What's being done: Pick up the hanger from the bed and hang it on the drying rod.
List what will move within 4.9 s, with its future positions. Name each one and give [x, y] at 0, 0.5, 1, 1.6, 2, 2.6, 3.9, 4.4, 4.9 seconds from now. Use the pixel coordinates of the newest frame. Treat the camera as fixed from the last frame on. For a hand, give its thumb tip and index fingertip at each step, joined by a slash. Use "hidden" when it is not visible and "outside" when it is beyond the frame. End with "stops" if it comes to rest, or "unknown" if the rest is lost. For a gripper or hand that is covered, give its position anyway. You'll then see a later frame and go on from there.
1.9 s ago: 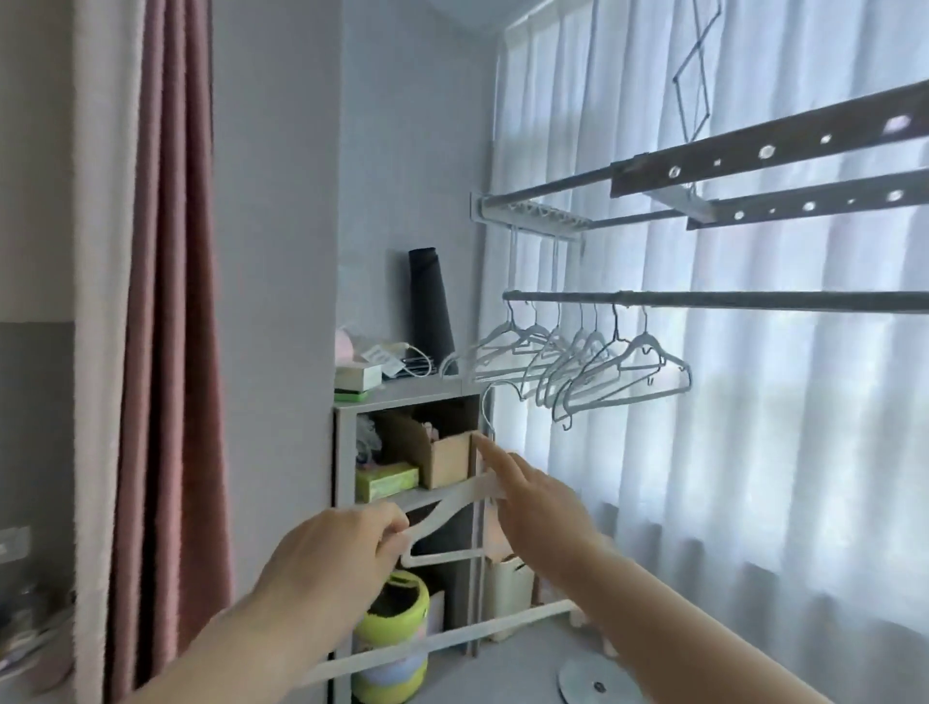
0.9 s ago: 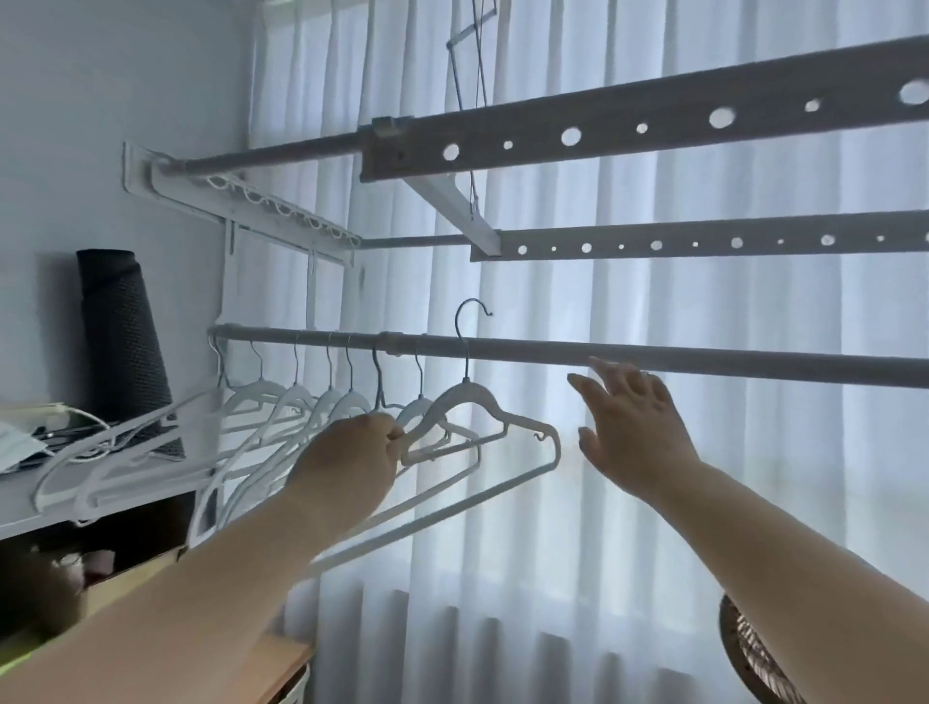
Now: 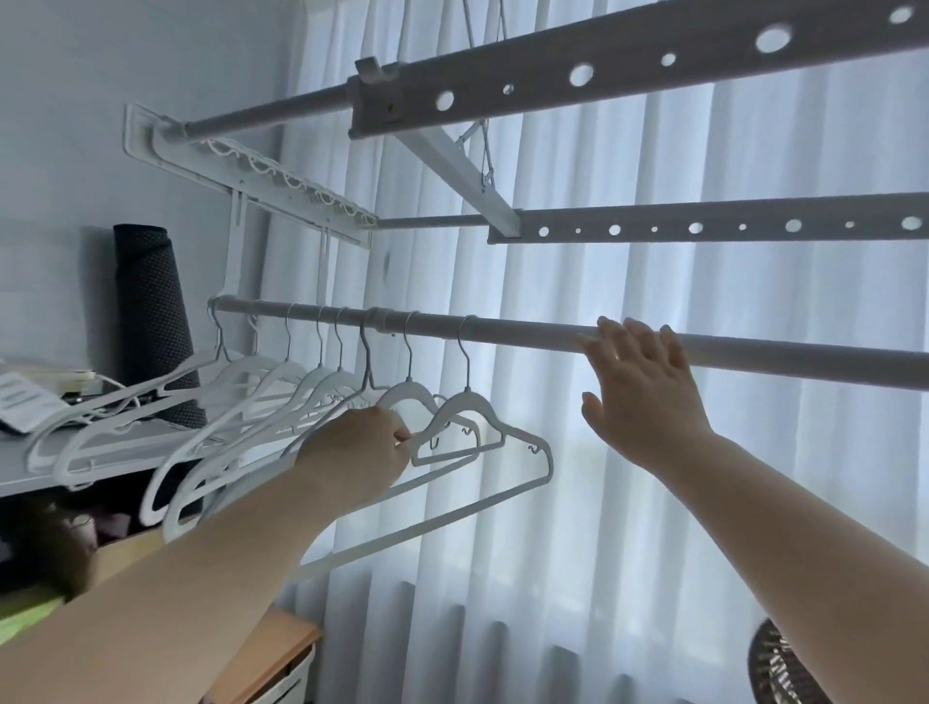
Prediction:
left hand: [410, 425]/[412, 431] [168, 551]/[189, 537] unknown
right hand: [582, 379]/[575, 317] [317, 484]/[303, 472] unknown

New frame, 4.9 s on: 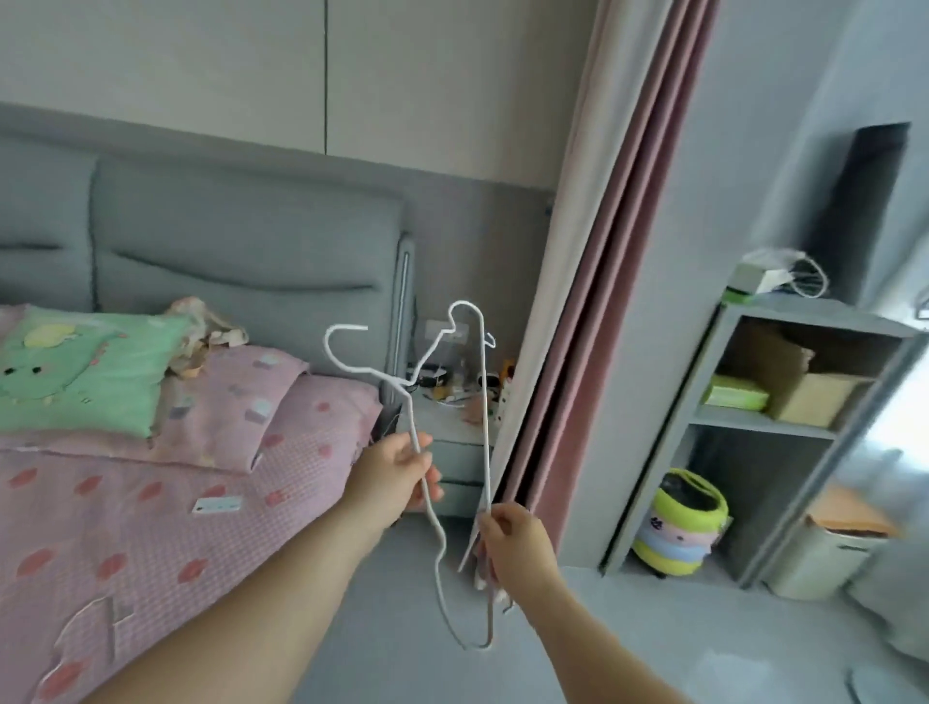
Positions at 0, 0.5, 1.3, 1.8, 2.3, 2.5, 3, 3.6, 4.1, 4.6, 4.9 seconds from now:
gray metal wire hanger: [457, 464] [885, 450] outside outside outside outside outside outside stops
left hand: [423, 453]/[434, 439] [867, 389]/[920, 409] outside outside outside outside outside outside outside outside outside
right hand: [480, 516]/[475, 531] outside outside outside outside outside outside outside outside [616, 551]/[632, 565] [375, 614]/[375, 626]

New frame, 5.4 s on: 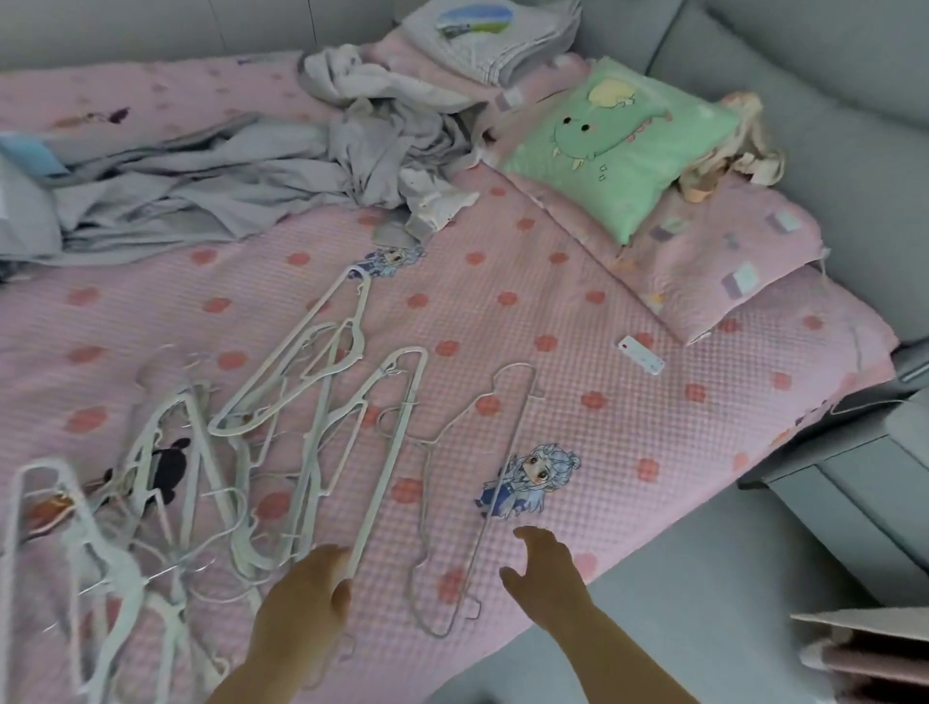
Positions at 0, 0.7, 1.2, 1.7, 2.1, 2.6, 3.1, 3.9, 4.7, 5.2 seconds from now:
gray metal wire hanger: [472, 486] [472, 486] [498, 460] [645, 462] outside hidden hidden hidden hidden hidden
left hand: [338, 569]/[356, 531] [353, 561]/[342, 548] [343, 517]/[340, 521] [452, 456]/[459, 460] outside unknown
right hand: [501, 557]/[510, 516] [424, 539]/[476, 499] [483, 555]/[527, 498] [602, 544]/[688, 512] outside unknown

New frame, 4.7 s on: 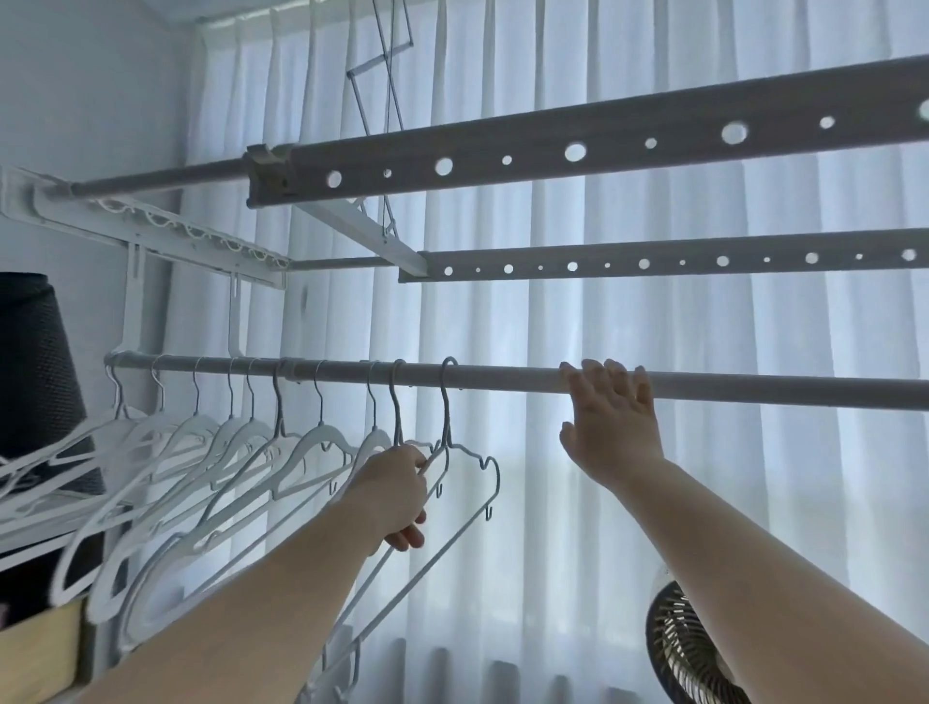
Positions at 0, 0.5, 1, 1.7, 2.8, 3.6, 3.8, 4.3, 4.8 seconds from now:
left hand: [405, 472]/[430, 455] [428, 475]/[415, 468] outside unknown
right hand: [571, 408]/[566, 349] [550, 424]/[554, 364] [164, 586]/[126, 549] unknown

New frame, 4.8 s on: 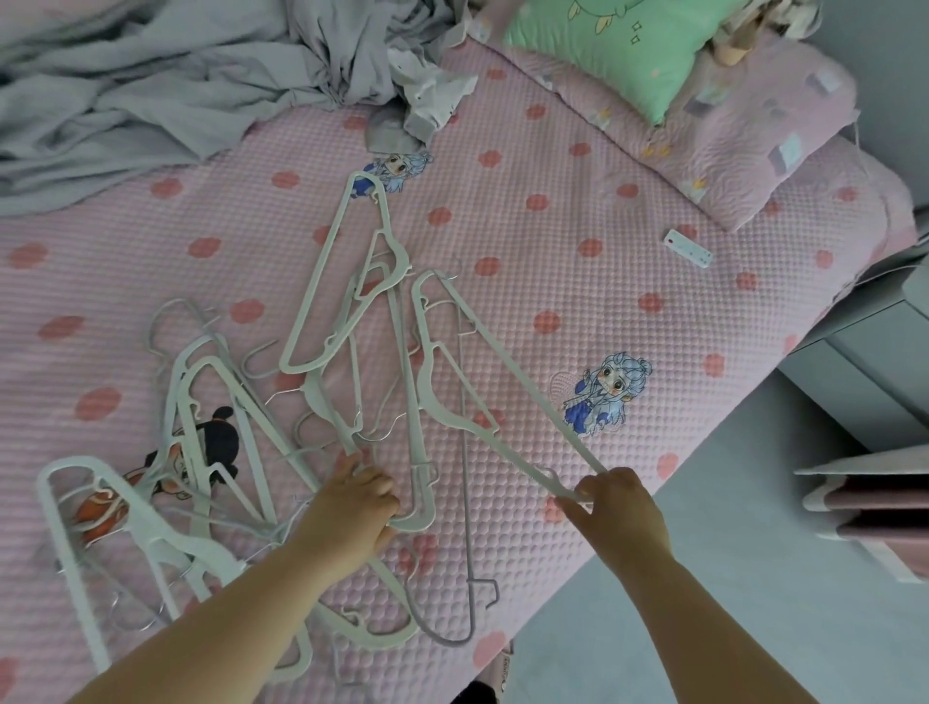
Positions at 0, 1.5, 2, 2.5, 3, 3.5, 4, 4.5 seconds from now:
white plastic hanger: [491, 392] [607, 396] outside hidden hidden hidden hidden hidden
left hand: [359, 594]/[373, 551] [367, 519]/[379, 491] [672, 456]/[678, 460] unknown
right hand: [554, 482]/[566, 483] [667, 498]/[666, 521] outside unknown

